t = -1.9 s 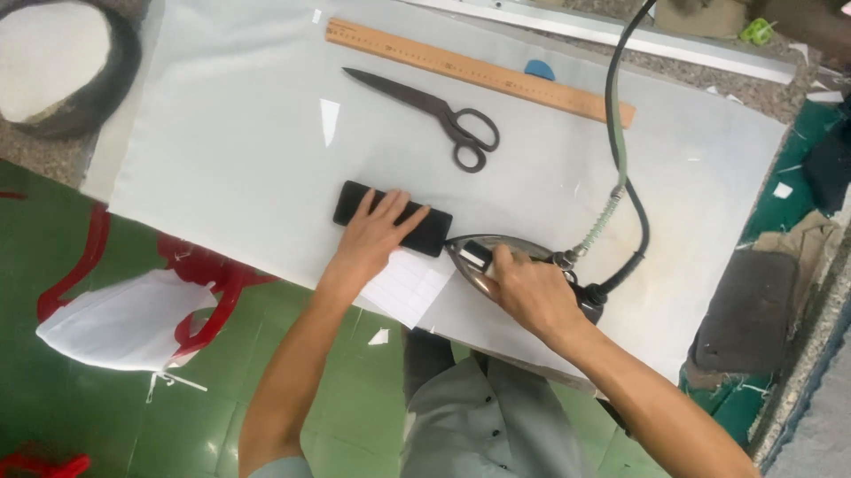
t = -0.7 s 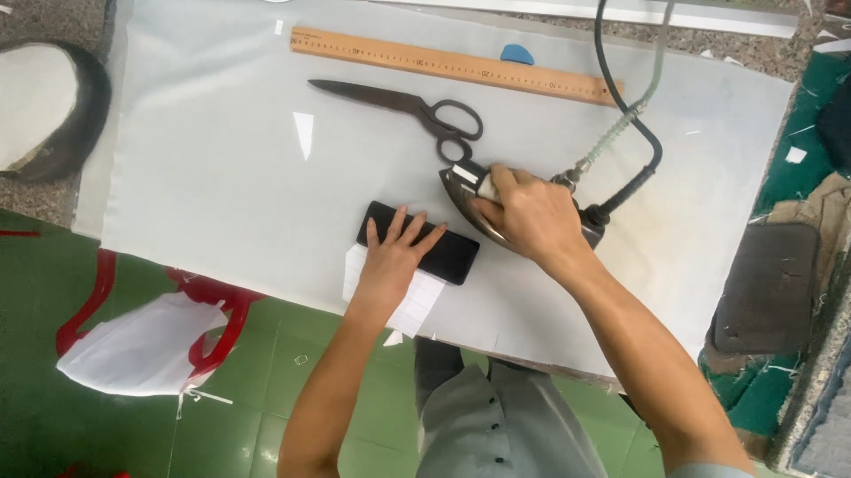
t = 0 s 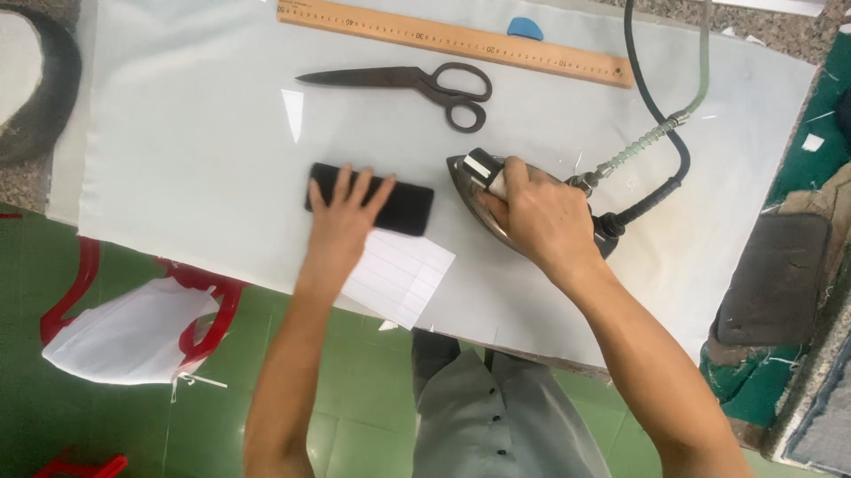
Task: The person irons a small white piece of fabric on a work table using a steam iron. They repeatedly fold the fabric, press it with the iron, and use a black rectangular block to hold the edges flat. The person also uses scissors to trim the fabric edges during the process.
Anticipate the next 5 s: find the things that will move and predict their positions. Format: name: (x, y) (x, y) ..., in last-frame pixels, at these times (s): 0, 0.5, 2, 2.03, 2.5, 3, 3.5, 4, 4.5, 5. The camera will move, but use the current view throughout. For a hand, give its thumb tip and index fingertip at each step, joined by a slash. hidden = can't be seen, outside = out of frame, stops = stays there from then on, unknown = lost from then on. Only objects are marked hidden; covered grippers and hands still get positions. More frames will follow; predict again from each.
steam iron: (527, 203) (528, 209) (533, 259) (539, 257) (570, 271) (545, 284) (544, 282) (611, 241) (607, 242) (450, 243)
black rectangular block (phone): (370, 199) (273, 158) (273, 158) (273, 158) (273, 158) (273, 158) (273, 158) (273, 158) (269, 157) (285, 221)
left hand: (364, 230)/(393, 180) (408, 260)/(404, 241) (439, 276)/(436, 254) (442, 279)/(439, 257) (457, 284)/(455, 261) (455, 283)/(456, 261) (425, 260)/(427, 240) (442, 252)/(444, 216) (319, 175)/(297, 130) (324, 223)/(298, 185)
right hand: (488, 203)/(515, 180) (486, 204)/(516, 176) (495, 270)/(518, 243) (500, 267)/(525, 241) (531, 276)/(557, 254) (504, 295)/(520, 267) (505, 295)/(525, 267) (586, 227)/(626, 197) (596, 241)/(620, 195) (406, 257)/(419, 224)

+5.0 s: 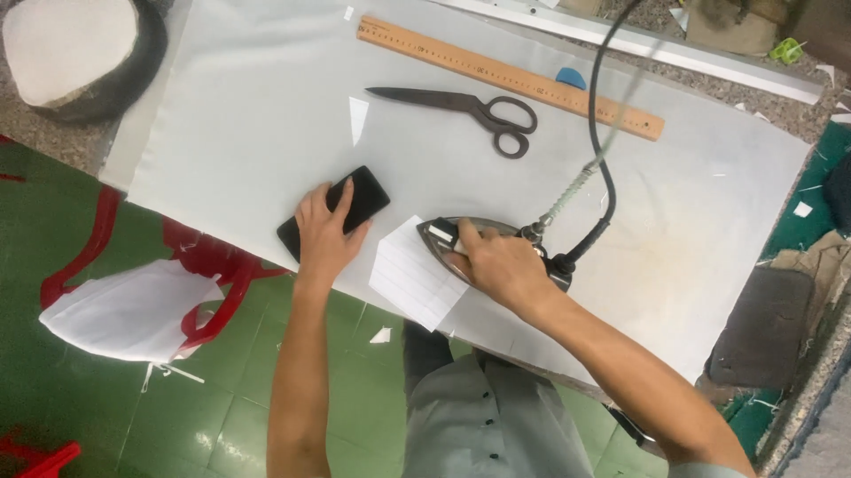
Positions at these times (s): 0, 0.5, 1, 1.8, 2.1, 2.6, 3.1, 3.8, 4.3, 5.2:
steam iron: (489, 252) (535, 292) (629, 278) stops
black rectangular block (phone): (334, 214) (408, 222) (473, 266) (345, 98) stops
small white striped fabric piece: (420, 274) (420, 274) (420, 274) (427, 271) (425, 270) (428, 269) (427, 233) stops
large dark tailor scissors: (473, 105) (473, 105) (473, 105) (473, 105) (471, 103) (499, 207) (514, 352) (503, 335) (502, 333) (484, 126)
left hand: (369, 221)/(353, 182) (424, 250)/(452, 214) (471, 295)/(512, 275) (407, 244)/(378, 221) (408, 222)/(372, 193) (411, 241)/(402, 234) (450, 257)/(435, 221) (452, 257)/(432, 219) (452, 256)/(432, 219) (450, 253)/(471, 230)
right hand: (453, 258)/(466, 230) (498, 299)/(522, 286) (619, 280)/(644, 254) (527, 213)/(522, 193) (502, 141)/(495, 109) (485, 256)/(514, 229) (528, 406)/(527, 402) (523, 376)/(500, 378) (517, 374)/(498, 375) (493, 166)/(487, 142)

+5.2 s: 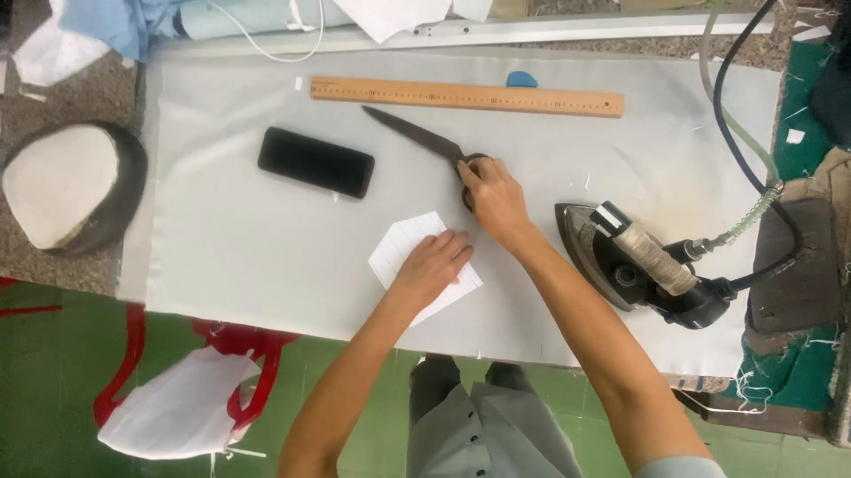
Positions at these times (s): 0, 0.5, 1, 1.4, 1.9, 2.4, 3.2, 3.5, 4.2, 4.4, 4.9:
steam iron: (636, 263) (636, 263) (636, 263) (636, 263) (636, 263) (636, 263) (550, 262) (541, 233) (616, 272) (621, 262) (606, 282)
small white striped fabric piece: (423, 266) (480, 243) (464, 281) (450, 299) (452, 311) (443, 308) (443, 311) (445, 310) stops
left hand: (456, 278)/(470, 251) (458, 233)/(454, 233) (435, 303)/(431, 296) (411, 287)/(403, 282) (442, 269)/(438, 271) (492, 322)/(478, 287) (485, 323)/(474, 287) (484, 327)/(474, 287) (487, 330)/(479, 287) (491, 326)/(478, 283) (492, 325)/(482, 280)
right hand: (472, 185)/(459, 165) (516, 311)/(501, 285) (473, 317)/(474, 315) (504, 322)/(500, 313) (477, 279)/(476, 265) (482, 295)/(477, 290) (517, 273)/(530, 243) (504, 239)/(519, 206) (585, 266)/(616, 242) (592, 250)/(627, 226) (575, 288)/(597, 264)

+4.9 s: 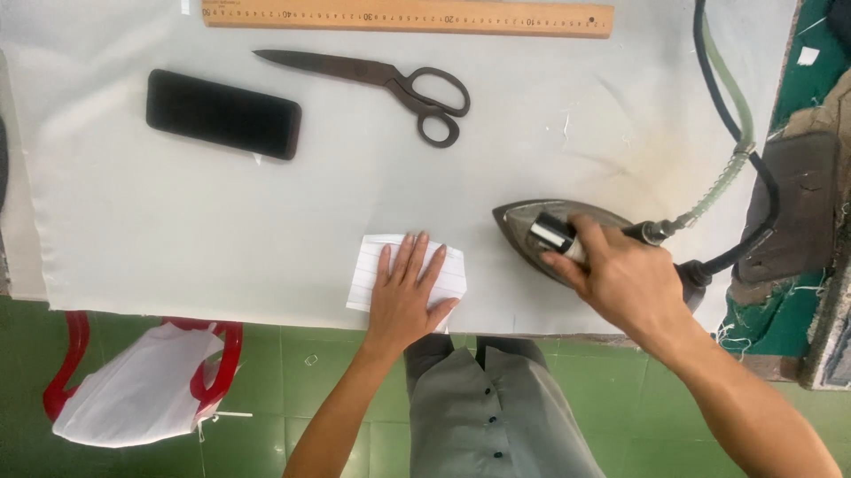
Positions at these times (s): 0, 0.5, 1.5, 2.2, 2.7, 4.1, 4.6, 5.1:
steam iron: (588, 248) (549, 270) (547, 268) (529, 260) (509, 254) (508, 264) (498, 257) (498, 255)
left hand: (459, 299)/(446, 248) (459, 297)/(445, 247) (447, 292)/(437, 246) (432, 289)/(419, 243) (429, 287)/(417, 243) (417, 282)/(389, 247) (419, 274)/(399, 235) (409, 273)/(386, 235)
right hand: (552, 257)/(577, 226) (513, 293)/(527, 256) (504, 288)/(519, 255) (487, 281)/(501, 247) (466, 273)/(480, 240) (573, 294)/(521, 278) (467, 282)/(468, 235) (467, 280)/(473, 238)

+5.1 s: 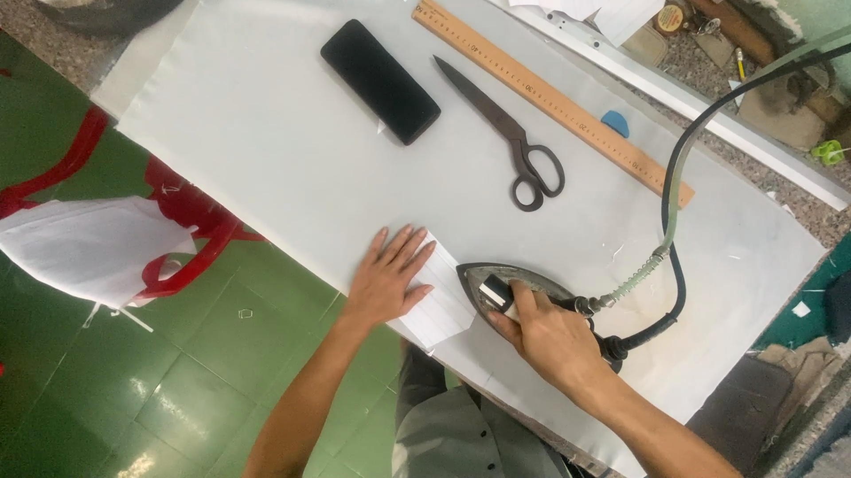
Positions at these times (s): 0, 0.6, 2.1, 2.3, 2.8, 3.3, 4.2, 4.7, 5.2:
steam iron: (529, 312) (512, 284) (496, 265) (496, 269) (497, 280) (499, 273) (501, 270) (509, 280) (602, 335)
black rectangular block (phone): (380, 81) (380, 81) (375, 78) (355, 124) (333, 206) (350, 203) (367, 183) (374, 210) (459, 267)
left hand: (434, 285)/(436, 245) (434, 282)/(432, 240) (403, 114)/(391, 69) (384, 156)/(368, 116) (356, 220)/(327, 192) (369, 219)/(347, 184) (379, 208)/(367, 164) (377, 238)/(406, 193) (444, 294)/(498, 270)
right hand: (496, 316)/(515, 288) (475, 287)/(495, 261) (449, 261)/(479, 247) (447, 262)/(477, 238) (464, 267)/(484, 262) (467, 265)/(487, 258) (467, 270)/(483, 261) (471, 278)/(487, 270) (572, 316)/(604, 315)

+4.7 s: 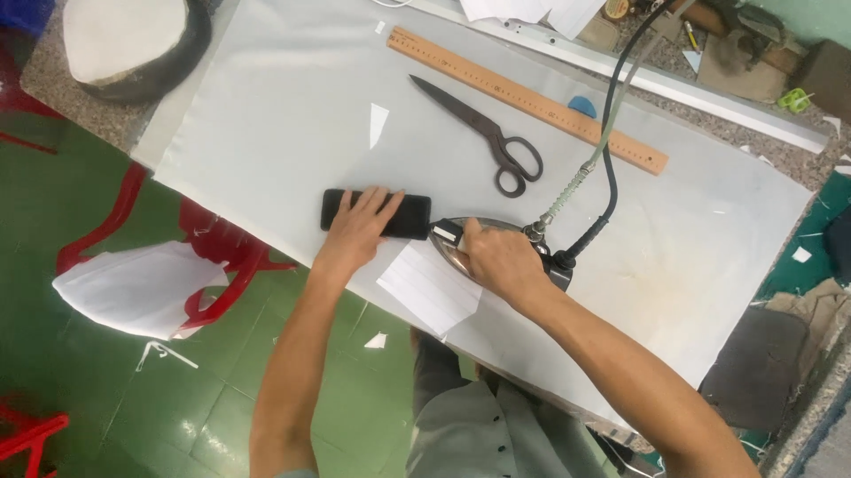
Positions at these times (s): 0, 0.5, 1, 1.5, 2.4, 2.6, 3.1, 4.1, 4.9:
steam iron: (499, 254) (593, 292) (617, 276) (582, 271) (564, 256) (564, 252) (559, 255) (504, 254) (532, 269)
black rectangular block (phone): (376, 214) (456, 252) (462, 256) (461, 255) (399, 205) (376, 172) (369, 155) (369, 155) (342, 184)
left hand: (382, 238)/(402, 194) (446, 278)/(492, 249) (445, 276)/(495, 247) (445, 275)/(495, 247) (386, 228)/(428, 195) (362, 195)/(381, 161) (439, 272)/(434, 243) (435, 266)/(434, 241) (361, 204)/(329, 170)
right hand: (465, 257)/(478, 248) (562, 279)/(592, 274) (619, 314)/(630, 276) (552, 266)/(576, 251) (539, 250)/(559, 230) (547, 259)/(563, 233) (542, 259)/(559, 225) (469, 261)/(483, 238) (500, 264)/(520, 242)

